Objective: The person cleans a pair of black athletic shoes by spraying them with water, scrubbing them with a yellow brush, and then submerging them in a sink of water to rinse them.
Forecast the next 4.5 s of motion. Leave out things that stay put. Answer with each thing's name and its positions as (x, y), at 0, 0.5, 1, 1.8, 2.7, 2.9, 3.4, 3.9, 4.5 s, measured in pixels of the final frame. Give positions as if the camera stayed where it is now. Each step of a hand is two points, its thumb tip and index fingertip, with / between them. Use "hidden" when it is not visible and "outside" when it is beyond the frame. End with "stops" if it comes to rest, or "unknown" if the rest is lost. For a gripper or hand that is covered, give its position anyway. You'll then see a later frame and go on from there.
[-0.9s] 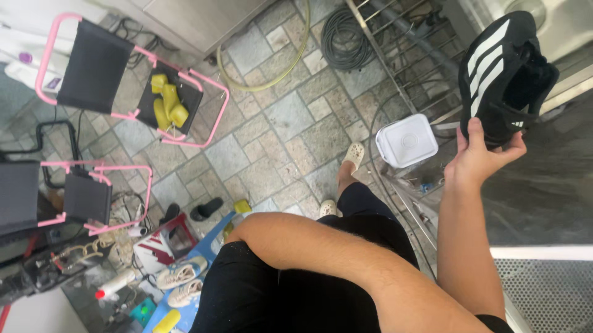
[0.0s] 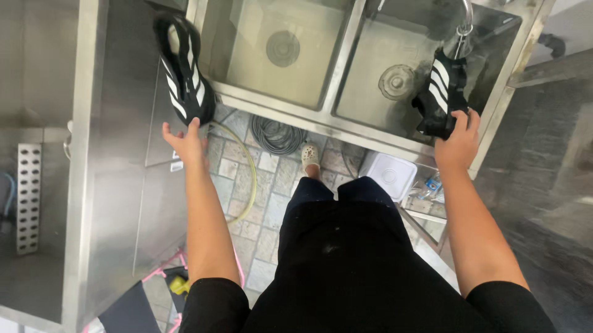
black athletic shoe with white stripes: (443, 93) (443, 111) (448, 101) (452, 110) (452, 110) (451, 111) (452, 113) (454, 110) (449, 108)
black athletic shoe with white stripes: (183, 72) (194, 77) (299, 78) (402, 79) (429, 75) (423, 79) (415, 76) (413, 80) (402, 94)
left hand: (199, 121)/(168, 122) (201, 111)/(183, 102) (271, 107)/(255, 78) (375, 103)/(355, 76) (388, 103)/(424, 85) (382, 107)/(418, 84) (378, 109)/(390, 73) (368, 109)/(382, 78) (364, 114)/(370, 88)
right hand: (440, 138)/(455, 108) (429, 151)/(445, 120) (431, 140)/(451, 116) (430, 145)/(457, 124) (436, 150)/(459, 126) (437, 150)/(460, 128) (437, 153)/(462, 129) (437, 147)/(465, 125) (434, 147)/(460, 124)

